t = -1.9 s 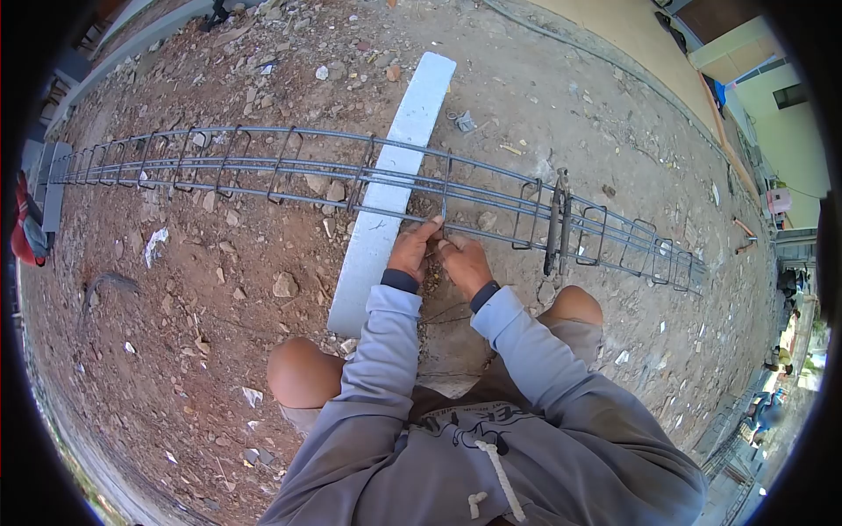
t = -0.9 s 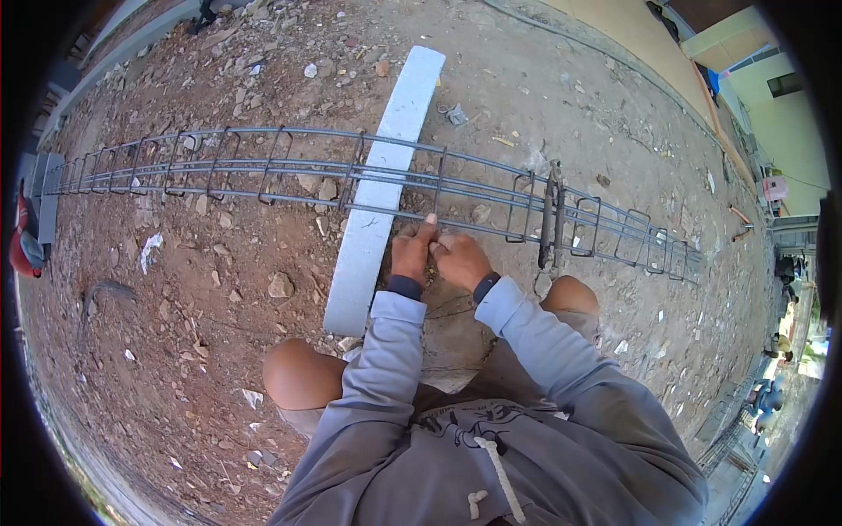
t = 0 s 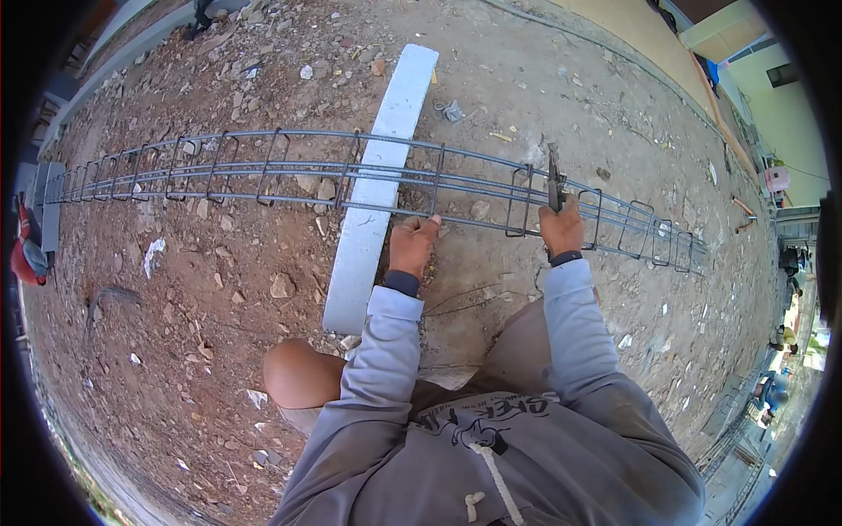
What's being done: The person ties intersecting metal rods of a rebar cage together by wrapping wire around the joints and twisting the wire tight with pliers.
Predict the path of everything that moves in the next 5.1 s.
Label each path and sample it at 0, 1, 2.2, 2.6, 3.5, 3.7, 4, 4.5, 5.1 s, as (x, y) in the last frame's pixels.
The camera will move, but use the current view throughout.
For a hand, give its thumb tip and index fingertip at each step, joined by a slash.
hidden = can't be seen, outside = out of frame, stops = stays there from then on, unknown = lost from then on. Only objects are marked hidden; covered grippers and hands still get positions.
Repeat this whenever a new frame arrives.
metal pliers: (555, 191) (473, 235) (456, 288) (461, 292) (446, 301) (441, 303) (453, 292) (443, 295) (452, 292)
left hand: (435, 218)/(434, 231) (433, 229)/(430, 244) (453, 235)/(455, 241) (454, 235)/(456, 244) (448, 237)/(454, 252) (450, 238)/(461, 247) (457, 239)/(460, 254) (458, 241)/(450, 259) (453, 234)/(452, 251)
right hand: (543, 211)/(556, 206) (507, 264)/(487, 217) (448, 319)/(470, 296) (453, 316)/(446, 323) (441, 307)/(426, 325) (437, 310)/(422, 327) (437, 326)/(470, 316) (431, 312)/(436, 323) (432, 318)/(441, 320)

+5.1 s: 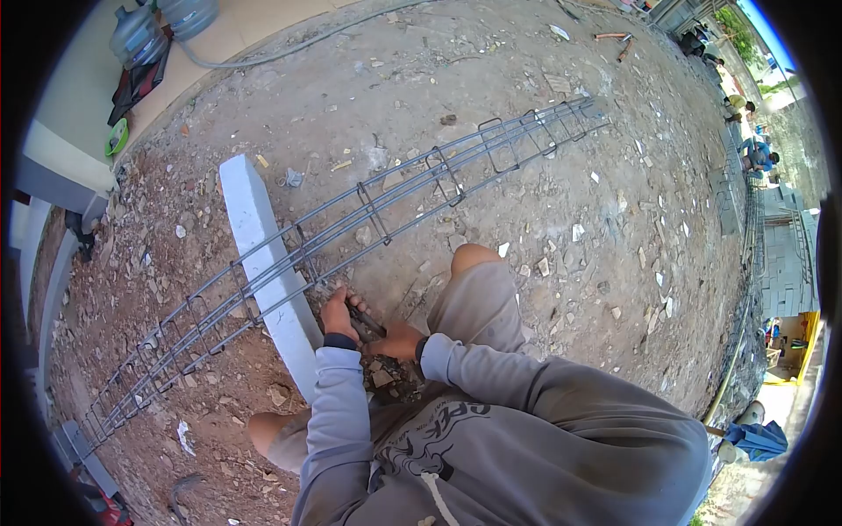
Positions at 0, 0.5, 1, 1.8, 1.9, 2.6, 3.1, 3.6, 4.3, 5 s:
metal pliers: (367, 322) (356, 336) (359, 332) (366, 335) (371, 331) (362, 326) (354, 322) (355, 323) (347, 329) (290, 262)
thin tie wire: (325, 289) (322, 289) (324, 290) (325, 291) (325, 290) (324, 297) (321, 296) (320, 298) (311, 319) (296, 358)
left hand: (339, 281)/(347, 294) (338, 282)/(345, 296) (337, 287)/(344, 294) (335, 284)/(341, 297) (336, 282)/(335, 299) (325, 298)/(325, 306) (322, 297)/(326, 305) (322, 300)/(323, 307) (308, 319)/(311, 326) (274, 353)/(281, 351)
right hand: (367, 351)/(381, 344) (362, 355)/(374, 355) (363, 345)/(365, 355) (364, 347)/(366, 349) (367, 346)/(370, 341) (364, 345)/(363, 344) (362, 348)/(363, 340) (359, 346)/(362, 349) (358, 350)/(361, 347) (290, 320)/(283, 300)

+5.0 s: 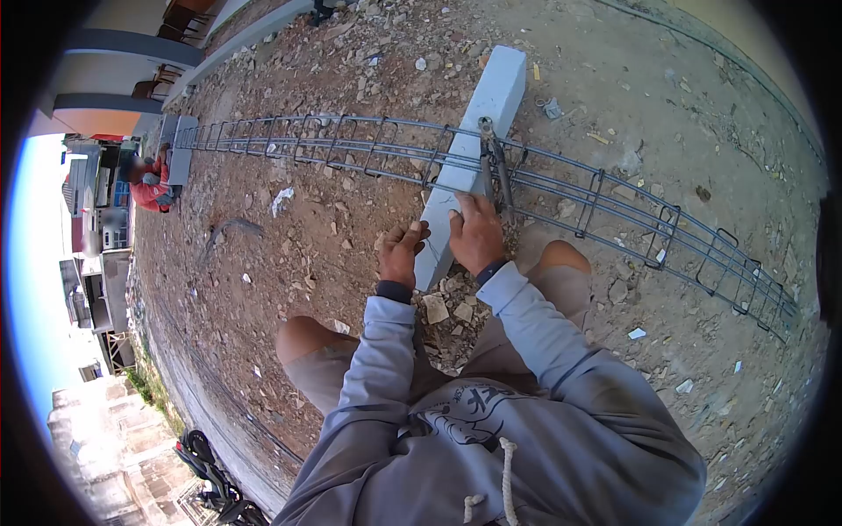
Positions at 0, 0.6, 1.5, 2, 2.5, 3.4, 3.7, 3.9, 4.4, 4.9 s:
thin tie wire: (428, 243) (435, 217) (427, 203) (416, 200) (413, 187) (431, 188) (430, 185) (434, 185) (430, 184) (422, 184)
left hand: (416, 223)/(422, 226) (424, 202)/(432, 203) (409, 176)/(411, 173) (397, 175)/(400, 172) (409, 178)/(414, 174) (425, 171)/(424, 173) (425, 174)/(423, 176) (428, 172)/(427, 173) (425, 174)/(428, 173) (411, 186)/(423, 182)
right hand: (453, 215)/(463, 195) (437, 222)/(433, 229) (433, 232)/(437, 230) (420, 227)/(424, 229) (418, 200)/(425, 205) (427, 206)/(437, 197) (424, 204)/(434, 194) (425, 200)/(439, 196) (427, 187)/(442, 193) (424, 179)/(420, 195)

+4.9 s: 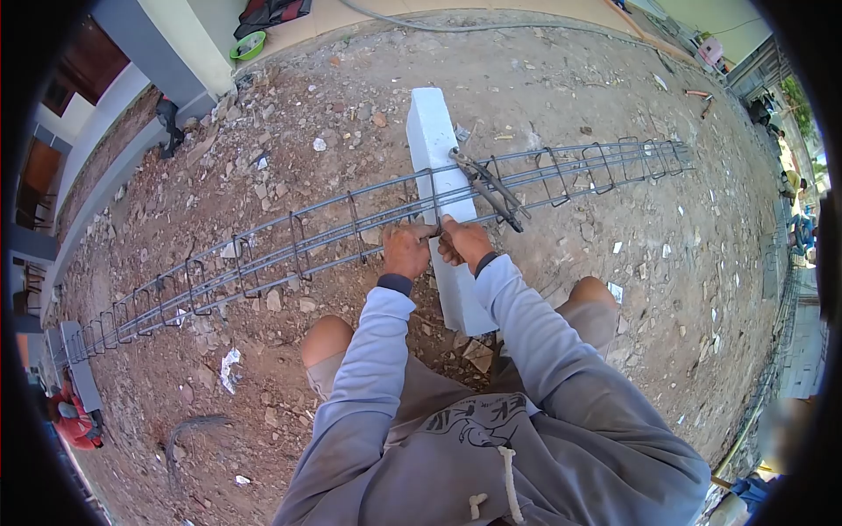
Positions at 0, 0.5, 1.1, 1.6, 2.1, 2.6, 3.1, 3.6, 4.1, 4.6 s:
left hand: (424, 241)/(433, 232) (424, 235)/(434, 226) (421, 237)/(433, 229) (441, 223)/(429, 232) stops
right hand: (442, 223)/(443, 243) (441, 232)/(441, 242) (438, 233)/(441, 243) (445, 233)/(444, 242) (445, 234)/(444, 241) (449, 234)/(453, 236) (452, 244)/(460, 245) (440, 224)/(439, 237) (444, 243)/(453, 233) (443, 233)/(445, 244)

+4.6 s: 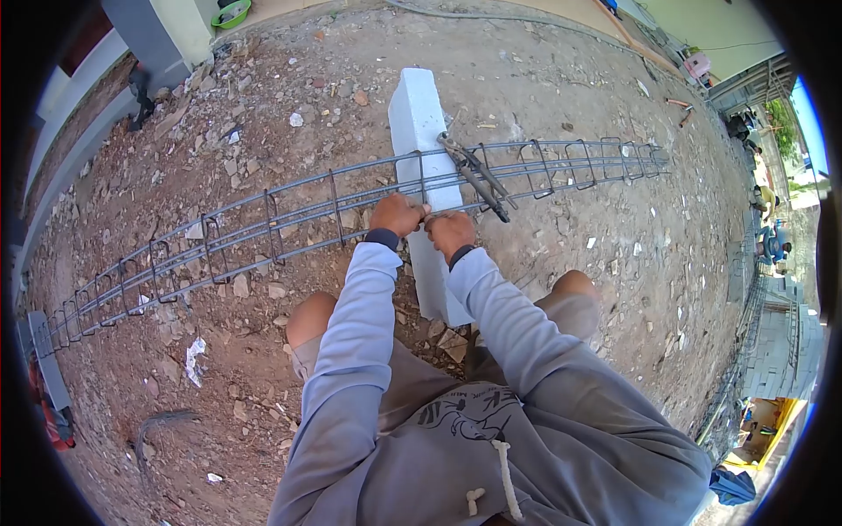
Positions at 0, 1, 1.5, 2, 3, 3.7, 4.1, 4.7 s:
long thin tie wire: hidden hidden hidden (506, 300) (571, 267) (485, 194) (457, 201) (448, 213)
left hand: (428, 208)/(416, 220) (425, 208)/(416, 218) (425, 204)/(415, 216) (428, 202)/(413, 216) (430, 206)/(415, 220) (414, 208)/(408, 203) (402, 212)/(399, 211) (409, 228)/(408, 226)
right hand: (427, 219)/(429, 231) (426, 223)/(432, 220) (523, 239)/(516, 243) (507, 285)/(514, 291) (591, 248)/(584, 246) (506, 198)/(499, 190) (480, 208)/(474, 207) (466, 216)/(455, 218)

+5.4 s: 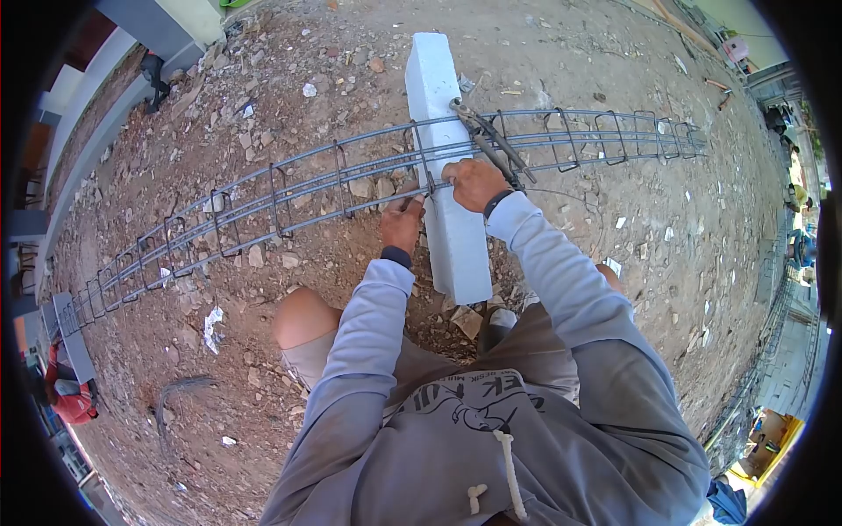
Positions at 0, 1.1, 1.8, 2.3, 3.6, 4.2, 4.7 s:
long thin tie wire: (458, 181) (458, 212) (452, 225) (439, 246) (463, 208) (470, 216) (468, 214)
left hand: (419, 197)/(420, 194) (422, 196)/(426, 198) (430, 195)/(436, 204) (431, 193)/(442, 199) (436, 196)/(442, 200) (437, 193)/(442, 200) (423, 189)/(444, 199)
right hand: (458, 184)/(449, 180) (459, 215)/(445, 198) (458, 226)/(443, 209) (434, 272)/(436, 259) (476, 220)/(482, 214) (496, 164)/(510, 144) (491, 155)/(495, 163)

